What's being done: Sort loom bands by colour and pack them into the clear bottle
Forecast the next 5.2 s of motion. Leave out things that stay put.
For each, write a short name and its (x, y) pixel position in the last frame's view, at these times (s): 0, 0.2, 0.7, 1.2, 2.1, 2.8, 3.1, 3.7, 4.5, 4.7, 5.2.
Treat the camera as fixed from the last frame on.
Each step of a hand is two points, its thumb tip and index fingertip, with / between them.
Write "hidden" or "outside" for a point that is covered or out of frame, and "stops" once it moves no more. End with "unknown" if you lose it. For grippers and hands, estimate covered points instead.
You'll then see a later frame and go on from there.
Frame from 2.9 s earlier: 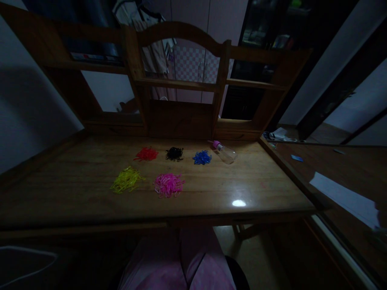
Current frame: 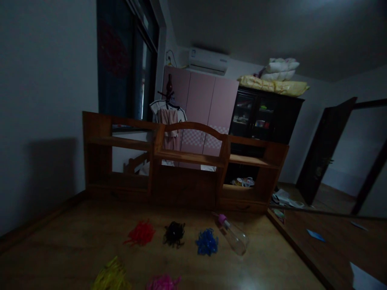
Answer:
clear plastic bottle: (236, 238) (236, 238) (234, 234) (222, 228) (210, 251) (212, 245) (211, 245) (211, 243) (213, 236) (226, 220) (235, 215)
pink bottle cap: (222, 219) (222, 219) (220, 218) (208, 212) (190, 242) (193, 235) (192, 234) (193, 231) (184, 221) (191, 216) (207, 218)

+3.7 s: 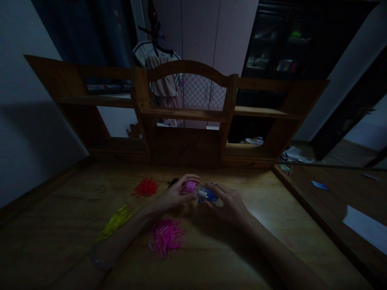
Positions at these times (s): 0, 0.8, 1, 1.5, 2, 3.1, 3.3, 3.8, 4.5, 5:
clear plastic bottle: (209, 197) (211, 191) (226, 177) (237, 172) (238, 186) (223, 194) (222, 194) (221, 194) (220, 192) (222, 190)
pink bottle cap: (190, 187) (182, 178) (189, 174) (209, 175) stops
left hand: (196, 194)/(198, 181) (189, 179)/(190, 178) (195, 181)/(195, 170) (212, 180)/(212, 172) (211, 210)/(213, 187) (205, 197)/(206, 195) (203, 196)/(205, 195) (204, 194)/(200, 194) (204, 190)/(200, 188) (198, 186)/(203, 184)
right hand: (207, 202)/(205, 185) (211, 196)/(210, 182) (223, 181)/(224, 171) (235, 172)/(234, 171) (239, 191)/(236, 184) (223, 198)/(222, 190) (221, 199)/(220, 190) (219, 198)/(218, 190) (219, 197)/(217, 189) (221, 193)/(219, 188)

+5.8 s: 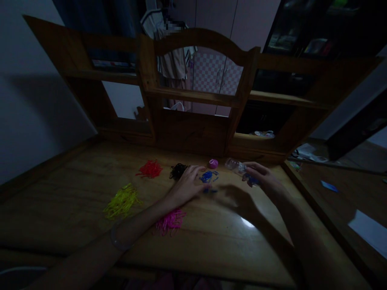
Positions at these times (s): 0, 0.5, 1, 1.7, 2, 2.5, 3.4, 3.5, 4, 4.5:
clear plastic bottle: (242, 171) (236, 172) (225, 173) (224, 180) (221, 178) (221, 178) (222, 181) (232, 172) (263, 165) (237, 195)
bunch of blue loom bands: (252, 179) (248, 171) (234, 171) (232, 178) (225, 180) (225, 181) (227, 186) (231, 179) (262, 176) (247, 195)
left hand: (210, 185)/(207, 169) (209, 193)/(210, 170) (208, 191)/(213, 171) (207, 188)/(208, 184) (206, 179)/(206, 178) (208, 176)/(204, 173) (195, 180)/(193, 173) (196, 179)/(195, 170) (195, 184)/(211, 172) (203, 196)/(208, 180)
right hand: (248, 168)/(243, 167) (241, 165)/(243, 167) (233, 168)/(229, 167) (230, 173)/(226, 173) (229, 172)/(225, 172) (229, 172)/(224, 174) (225, 191)/(218, 181) (234, 180)/(225, 171) (267, 174)/(256, 163) (240, 203)/(235, 197)

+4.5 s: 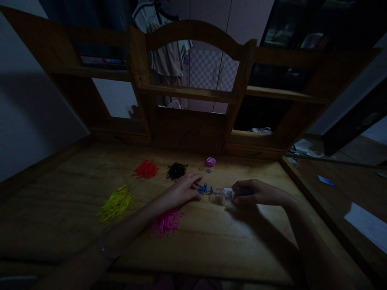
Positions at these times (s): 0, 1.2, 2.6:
clear plastic bottle: (235, 193) (222, 178) (253, 163)
bunch of blue loom bands: (245, 193) (231, 182) (255, 173)
left hand: (201, 195)/(206, 179) (204, 172)/(201, 165) (212, 174)/(220, 168)
right hand: (239, 201)/(234, 196) (222, 185)/(217, 174) (261, 162)/(244, 156)

